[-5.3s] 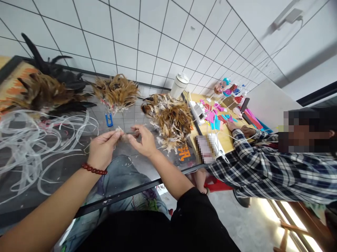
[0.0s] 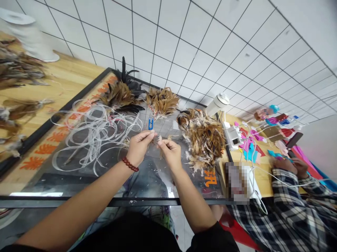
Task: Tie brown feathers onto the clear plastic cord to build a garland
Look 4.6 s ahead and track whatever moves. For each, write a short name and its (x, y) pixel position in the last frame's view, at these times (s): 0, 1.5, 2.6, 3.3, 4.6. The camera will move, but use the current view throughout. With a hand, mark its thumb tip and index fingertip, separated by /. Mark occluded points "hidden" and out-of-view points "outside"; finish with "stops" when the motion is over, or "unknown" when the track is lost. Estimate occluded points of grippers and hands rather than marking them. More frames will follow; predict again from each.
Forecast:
small bunch of brown feathers: (160, 139) (163, 143) (157, 142) (160, 146) (154, 147)
left hand: (157, 134)/(158, 134) (163, 139)/(163, 139) (158, 134)/(158, 135) (166, 142)/(163, 149) (158, 134)/(158, 136)
right hand: (159, 142)/(158, 145) (162, 141)/(162, 146) (159, 139)/(160, 143) (165, 142)/(164, 134) (175, 134)/(173, 132)

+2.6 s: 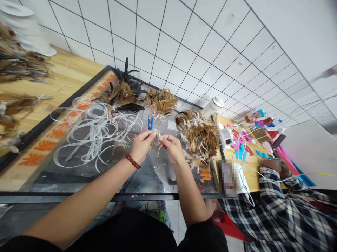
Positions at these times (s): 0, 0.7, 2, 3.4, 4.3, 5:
small bunch of brown feathers: (157, 141) (160, 144) (155, 145) (150, 142) stops
left hand: (158, 133)/(158, 134) (166, 141)/(162, 147) (159, 133)/(158, 135) (156, 130)/(154, 133) (147, 128)/(149, 128) (148, 129)/(150, 129)
right hand: (160, 138)/(160, 141) (165, 141)/(164, 133) (174, 134)/(172, 132) (163, 137)/(162, 140) (183, 146)/(181, 144) (197, 156)/(190, 151)

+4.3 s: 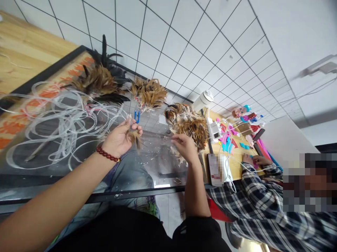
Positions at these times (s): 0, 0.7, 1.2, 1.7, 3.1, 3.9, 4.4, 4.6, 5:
small bunch of brown feathers: (135, 137) (138, 137) (139, 139) (142, 142) (137, 139) (141, 140) (145, 142) (147, 143) (145, 140)
left hand: (132, 122)/(133, 122) (134, 123)/(135, 123) (134, 123)/(136, 124) (141, 125)/(141, 127) (138, 121)/(136, 125) (145, 127)/(144, 129) (150, 132)/(150, 134) (153, 134)/(153, 135) (151, 132)/(149, 136)
right hand: (171, 141)/(170, 139) (186, 150)/(179, 146) (170, 139)/(171, 133) (155, 143)/(155, 140) (152, 146)/(155, 146) (155, 145)/(156, 148) (151, 138)/(151, 141) (153, 137)/(153, 141) (151, 138)/(149, 138)

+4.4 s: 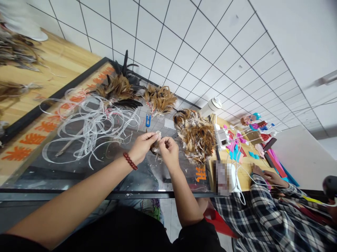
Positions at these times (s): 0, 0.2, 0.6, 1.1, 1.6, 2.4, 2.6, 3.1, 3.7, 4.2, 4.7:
small bunch of brown feathers: (155, 144) (158, 146) (156, 143) (158, 150) (158, 152) (159, 148) (160, 149) (150, 141) (160, 148) (154, 143) (150, 144)
left hand: (162, 135)/(161, 137) (164, 138)/(163, 138) (162, 135)/(160, 139) (168, 143)/(163, 150) (167, 145)/(164, 150) (165, 139)/(163, 141) (166, 141)/(165, 141) (154, 127)/(152, 130) (165, 140)/(165, 140) (161, 134)/(160, 136) (159, 131)/(156, 135)
right hand: (161, 141)/(161, 144) (163, 140)/(163, 144) (161, 141)/(159, 141) (167, 142)/(165, 136) (168, 143)/(164, 142) (164, 143)/(166, 143) (164, 142)/(168, 145) (153, 168)/(152, 166) (165, 143)/(164, 145) (173, 138)/(175, 134) (174, 135)/(173, 135)

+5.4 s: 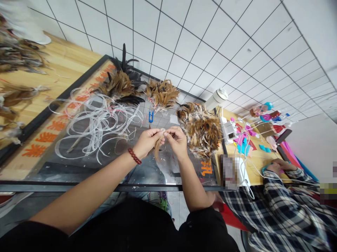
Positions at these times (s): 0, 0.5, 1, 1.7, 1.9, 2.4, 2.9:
small bunch of brown feathers: (158, 144) (156, 150) (147, 142) (157, 145) (154, 146) (172, 141) (194, 145)
left hand: (167, 131)/(165, 136) (170, 138)/(164, 146) (157, 123)/(156, 127) (166, 131)/(165, 133) (164, 130)/(162, 136) (170, 141)/(166, 148) (139, 158)/(144, 156)
right hand: (165, 133)/(165, 132) (167, 134)/(165, 136) (170, 143)/(166, 144) (163, 133)/(164, 138) (169, 136)/(166, 132) (178, 144)/(178, 143) (198, 153)/(197, 154)

